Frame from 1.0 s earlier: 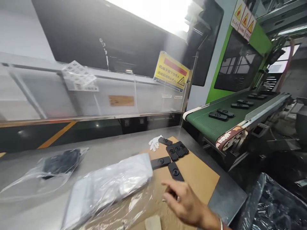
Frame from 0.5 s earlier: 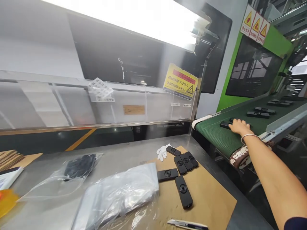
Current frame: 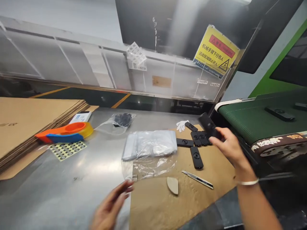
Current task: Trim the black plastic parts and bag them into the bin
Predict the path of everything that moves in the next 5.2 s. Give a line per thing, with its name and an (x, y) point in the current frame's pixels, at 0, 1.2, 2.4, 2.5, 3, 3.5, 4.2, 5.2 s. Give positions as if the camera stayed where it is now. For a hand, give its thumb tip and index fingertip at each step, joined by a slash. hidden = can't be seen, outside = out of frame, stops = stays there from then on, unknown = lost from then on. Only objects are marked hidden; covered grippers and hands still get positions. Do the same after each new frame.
black plastic housing: (210, 127) outside outside outside outside outside outside (99, 229)
beige wedge-shaped block: (173, 185) outside (138, 225) (133, 225) outside (166, 195) (168, 193) (168, 193)
cream utility knife: (198, 180) (198, 180) (198, 180) (198, 180) (198, 180) (198, 180) (197, 180) outside
right hand: (212, 138)/(214, 133) outside/(127, 222) (154, 229)/(137, 221) (151, 229)/(137, 217) outside (168, 198)/(167, 186) (192, 179)/(192, 174) outside

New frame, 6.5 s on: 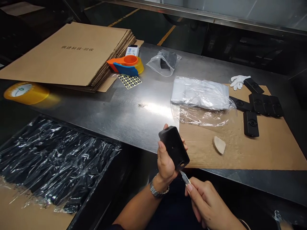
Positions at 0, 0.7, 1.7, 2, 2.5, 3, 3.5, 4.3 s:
black plastic housing: (174, 148) (161, 152) (168, 150) (171, 150) (172, 151) (174, 151) (177, 152) (191, 160)
cream utility knife: (189, 185) (186, 183) (205, 166) (201, 175) (200, 177) (204, 176) (202, 174) (208, 180)
left hand: (160, 140)/(166, 126) (140, 154)/(146, 134) (151, 139)/(164, 130) (156, 138)/(171, 130) (156, 139)/(166, 128) (160, 137)/(169, 128) (164, 138)/(171, 129) (184, 142)/(200, 156)
right hand: (187, 184)/(186, 200) (195, 189)/(187, 174) (211, 172)/(200, 157) (202, 179)/(197, 164) (202, 181)/(197, 167) (205, 180)/(199, 167) (202, 177)/(202, 181) (197, 178)/(198, 182)

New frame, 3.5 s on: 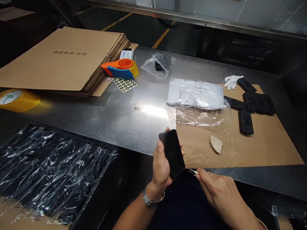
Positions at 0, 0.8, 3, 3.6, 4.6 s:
black plastic housing: (172, 153) (187, 160) (189, 157) (199, 144) (197, 147)
cream utility knife: (198, 174) (200, 177) hidden (249, 144) (249, 144)
left hand: (160, 140)/(167, 130) (181, 143)/(197, 156) (183, 140)/(199, 152) (197, 138)/(190, 127) (203, 111)/(200, 115)

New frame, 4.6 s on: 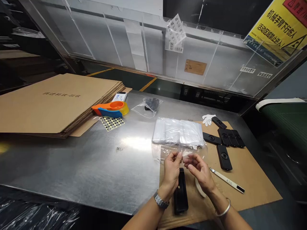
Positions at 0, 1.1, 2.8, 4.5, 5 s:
black plastic housing: (180, 192) (180, 192) (177, 202) outside hidden
small clear plastic bag: (182, 155) (180, 171) (177, 201) outside hidden
left hand: (183, 152)/(181, 156) (174, 173)/(173, 175) (178, 222)/(184, 217) unknown
right hand: (188, 164)/(187, 158) (183, 174)/(186, 178) (192, 205)/(188, 203) outside outside

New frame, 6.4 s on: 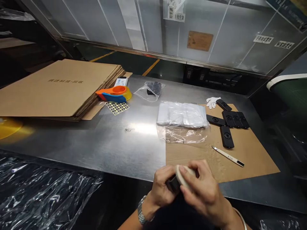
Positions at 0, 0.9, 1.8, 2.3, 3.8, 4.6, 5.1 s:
black plastic housing: (176, 183) (177, 184) (172, 183) (171, 173) (184, 186) (172, 178) (168, 163)
beige wedge-shaped block: (184, 176) (186, 174) (172, 175) (169, 191) (200, 153) stops
cream utility knife: (228, 156) (228, 156) (228, 156) (228, 156) (228, 156) (227, 156) (222, 164)
left hand: (183, 182)/(185, 176) (184, 190)/(184, 164) (166, 162)/(184, 160) (163, 158)/(177, 160) (193, 196)/(190, 179) (171, 162)/(184, 172) (157, 152)/(173, 155)
right hand: (183, 192)/(175, 170) (187, 184)/(180, 166) (178, 182)/(172, 167) (170, 198)/(161, 182) (189, 181)/(186, 177) (220, 154)/(218, 152) (217, 168)/(215, 162)

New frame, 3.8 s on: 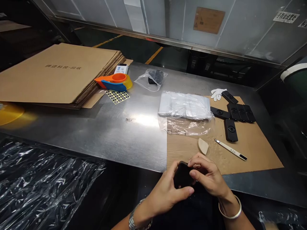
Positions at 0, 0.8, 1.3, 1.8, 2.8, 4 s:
black plastic housing: (185, 177) (175, 168) (168, 154) (163, 155) (161, 156) (155, 158)
cream utility knife: (231, 149) (232, 150) (224, 157) (178, 188) (172, 192) (172, 194)
left hand: (195, 187)/(192, 171) (172, 153)/(186, 163) (158, 142)/(175, 146) (153, 143)/(169, 147) (149, 146)/(158, 137) (140, 150)/(147, 137)
right hand: (192, 173)/(188, 169) (224, 148)/(222, 145) (220, 161)/(217, 155) (179, 190)/(175, 197) (171, 193)/(169, 206) (171, 194)/(167, 204)

